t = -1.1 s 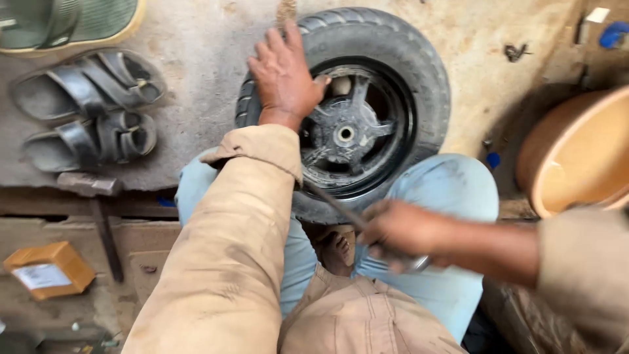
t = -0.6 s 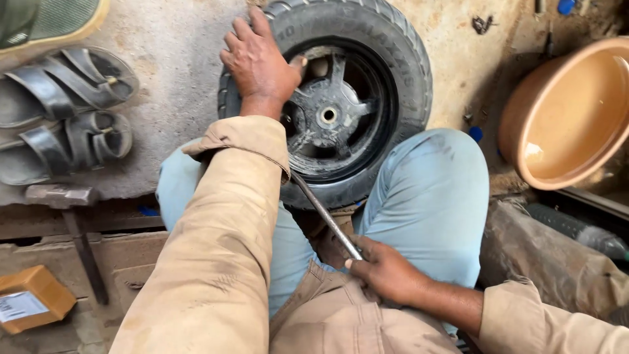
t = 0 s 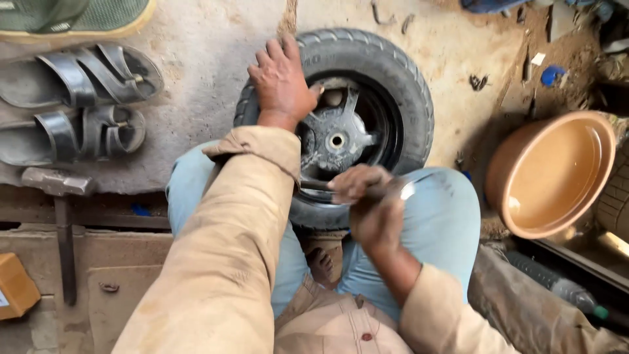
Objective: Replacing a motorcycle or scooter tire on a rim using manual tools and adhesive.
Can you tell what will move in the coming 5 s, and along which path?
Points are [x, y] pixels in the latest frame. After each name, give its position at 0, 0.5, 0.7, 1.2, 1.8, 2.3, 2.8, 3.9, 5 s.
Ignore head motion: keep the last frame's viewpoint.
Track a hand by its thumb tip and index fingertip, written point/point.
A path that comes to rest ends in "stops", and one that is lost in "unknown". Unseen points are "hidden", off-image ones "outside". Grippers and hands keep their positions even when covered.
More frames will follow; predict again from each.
metal tire lever: [352, 189] [356, 99] [341, 107] [341, 112] [371, 192] [404, 215] [508, 60] [315, 96] [314, 93]
left hand: [317, 87]/[279, 32] [312, 83]/[275, 30] [307, 82]/[275, 28] [303, 83]/[277, 32] [311, 79]/[273, 31] [312, 76]/[275, 30] [316, 77]/[281, 29] [275, 36]/[276, 40] [282, 51]/[268, 48]
right hand: [419, 184]/[373, 188] [399, 18]/[367, 57] [361, 36]/[339, 72] [347, 40]/[336, 80] [373, 206]/[376, 207] [423, 227]/[417, 239] [552, 5]/[525, 51] [329, 110]/[333, 128] [301, 81]/[300, 102]

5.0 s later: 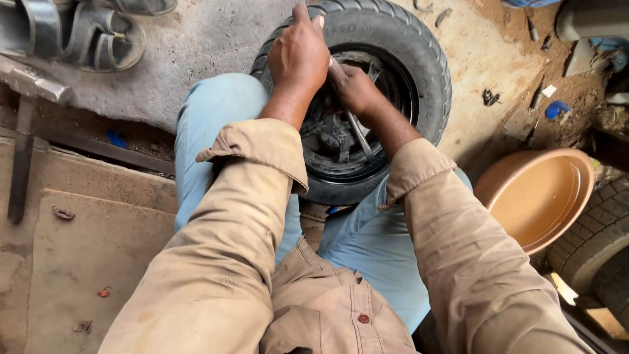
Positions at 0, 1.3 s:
metal tire lever: [337, 79] [370, 124]
left hand: [318, 24]/[303, 15] [395, 123]/[370, 100]
right hand: [329, 61]/[319, 83] [358, 143]/[346, 122]

